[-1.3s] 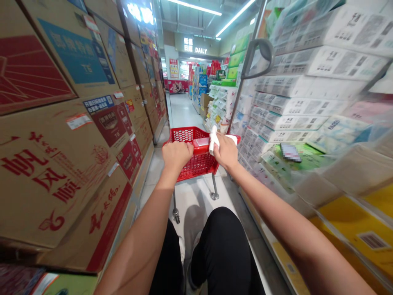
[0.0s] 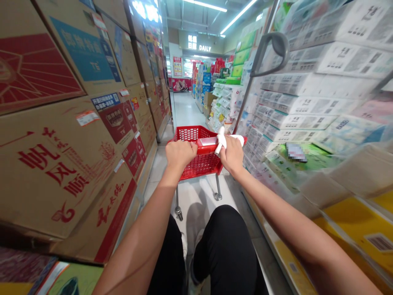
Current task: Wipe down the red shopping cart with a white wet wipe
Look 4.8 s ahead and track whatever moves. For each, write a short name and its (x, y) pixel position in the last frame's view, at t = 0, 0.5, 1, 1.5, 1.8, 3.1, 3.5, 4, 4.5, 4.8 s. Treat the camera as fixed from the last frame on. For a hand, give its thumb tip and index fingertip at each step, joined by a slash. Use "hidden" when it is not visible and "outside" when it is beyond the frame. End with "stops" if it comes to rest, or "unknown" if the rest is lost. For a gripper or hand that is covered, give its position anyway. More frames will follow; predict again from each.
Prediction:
red shopping cart: (200, 158) (200, 161) (202, 157) (200, 159) (200, 159) (190, 156) (189, 155) (198, 158) (206, 159) (207, 160)
white wet wipe: (222, 142) (203, 141) (235, 138) (221, 144) (232, 142) (204, 145) (230, 137) (210, 123) (206, 131) (200, 135)
left hand: (190, 143)/(184, 147) (193, 144)/(188, 149) (191, 144)/(185, 148) (186, 144)/(180, 147) (184, 143)/(179, 147) (196, 148)/(200, 149) (185, 147)/(189, 149) (183, 143)/(184, 149) (178, 143)/(183, 150) (192, 147)/(191, 151)
right hand: (223, 147)/(222, 137) (202, 150)/(200, 138) (237, 141)/(235, 141) (222, 148)/(222, 141) (235, 145)/(233, 145) (205, 150)/(203, 148) (237, 139)/(230, 135) (215, 120)/(208, 121) (211, 128)/(204, 131) (203, 135)/(198, 136)

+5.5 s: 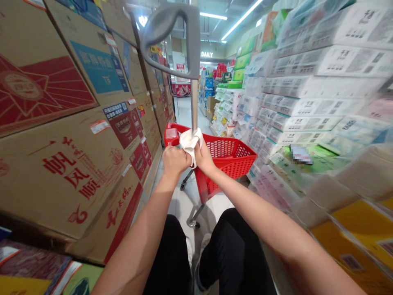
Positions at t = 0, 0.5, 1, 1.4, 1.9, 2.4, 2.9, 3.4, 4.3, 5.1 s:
white wet wipe: (190, 143) (192, 142) (189, 143) (187, 133) (190, 144) (187, 118) (188, 142) (224, 137) (229, 160) (238, 163)
left hand: (188, 152)/(182, 153) (188, 152)/(183, 153) (185, 150)/(180, 152) (185, 151)/(181, 151) (186, 150)/(182, 150) (185, 149)/(181, 148) (182, 150)/(179, 151) (180, 151)/(178, 152) (181, 148)/(179, 151) (175, 149)/(174, 152)
right hand: (196, 138)/(191, 133) (196, 141)/(194, 137) (190, 142)/(191, 138) (187, 133)/(187, 131) (189, 148)/(190, 144) (187, 120)/(189, 120) (187, 146)/(187, 144) (224, 140)/(223, 137) (228, 158)/(228, 161) (237, 159)/(236, 164)

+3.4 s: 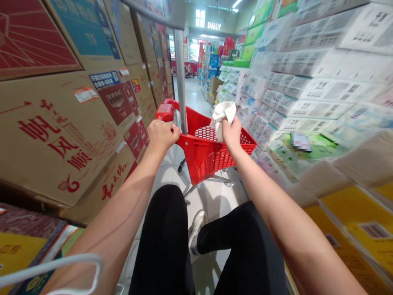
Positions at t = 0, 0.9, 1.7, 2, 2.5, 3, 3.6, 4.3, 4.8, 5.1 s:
white wet wipe: (223, 116) (226, 143) (235, 146) (198, 140) (237, 148) (195, 140) (240, 147) (219, 147) (217, 144) (194, 139)
right hand: (222, 119)/(221, 116) (225, 140)/(225, 144) (234, 142)/(232, 148) (202, 135)/(198, 141) (238, 147)/(235, 150) (199, 138)/(196, 141) (240, 144)/(238, 148) (219, 146)/(219, 146) (217, 140)/(218, 144) (195, 137)/(198, 140)

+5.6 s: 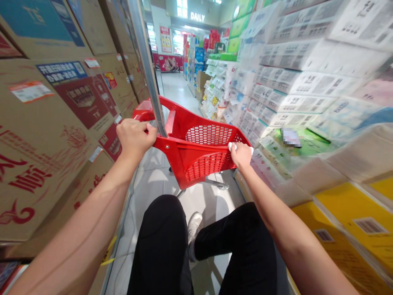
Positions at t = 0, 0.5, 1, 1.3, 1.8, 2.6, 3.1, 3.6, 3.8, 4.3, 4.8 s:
white wet wipe: (233, 147) (180, 141) (227, 149) (204, 148) (187, 146) (181, 142) (223, 149) (193, 143) (184, 146) (226, 151) (180, 146)
left hand: (150, 128)/(150, 135) (152, 129)/(152, 134) (149, 130)/(149, 136) (150, 129)/(151, 135) (144, 130)/(144, 136) (149, 129)/(149, 135) (148, 130)/(147, 136) (155, 127)/(154, 135) (148, 129)/(147, 136) (135, 129)/(132, 138) (138, 128)/(136, 136)
right hand: (232, 145)/(234, 150) (182, 139)/(185, 144) (227, 147)/(228, 151) (205, 144)/(206, 148) (189, 144)/(191, 147) (182, 139)/(185, 145) (221, 146)/(224, 150) (195, 139)/(196, 146) (187, 143)/(190, 148) (227, 148)/(228, 153) (183, 143)/(185, 148)

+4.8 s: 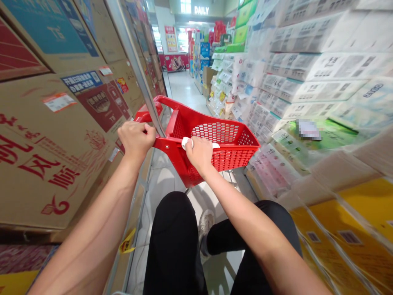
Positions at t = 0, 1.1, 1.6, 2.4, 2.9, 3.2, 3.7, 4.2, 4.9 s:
red shopping cart: (203, 144) (205, 145) (201, 145) (208, 144) (211, 144) (208, 144) (205, 144) (197, 145) (196, 142)
white wet wipe: (187, 143) (183, 144) (228, 147) (193, 141) (187, 141) (218, 145) (239, 147) (227, 149) (233, 156)
left hand: (147, 129)/(146, 137) (154, 130)/(153, 136) (151, 129)/(152, 136) (164, 130)/(165, 135) (166, 130)/(166, 135) (162, 131)/(162, 136) (156, 125)/(159, 126) (176, 146)/(176, 128) (200, 145)/(196, 145)
right hand: (190, 141)/(192, 145) (184, 144)/(189, 143) (229, 148)/(230, 146) (194, 141)/(193, 137) (189, 143)/(188, 135) (218, 146)/(221, 147) (240, 146)/(242, 149) (228, 149)/(231, 151) (235, 158)/(239, 159)

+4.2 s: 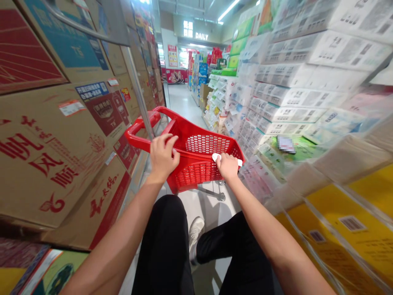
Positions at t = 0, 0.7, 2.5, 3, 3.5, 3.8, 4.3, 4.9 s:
red shopping cart: (192, 152) (192, 150) (187, 146) (188, 146) (188, 146) (189, 146) (192, 148) (196, 149)
white wet wipe: (218, 157) (223, 164) (188, 169) (180, 170) (183, 172) (180, 174) (184, 177) (191, 178)
left hand: (175, 152)/(176, 137) (195, 153)/(191, 153) (179, 155)/(173, 143) unknown
right hand: (219, 157)/(222, 159) (225, 165)/(228, 167) (189, 173)/(194, 169) (182, 174)/(187, 171) (185, 174)/(190, 171) (184, 177)/(188, 174) (184, 180)/(191, 176) (192, 182)/(199, 178)

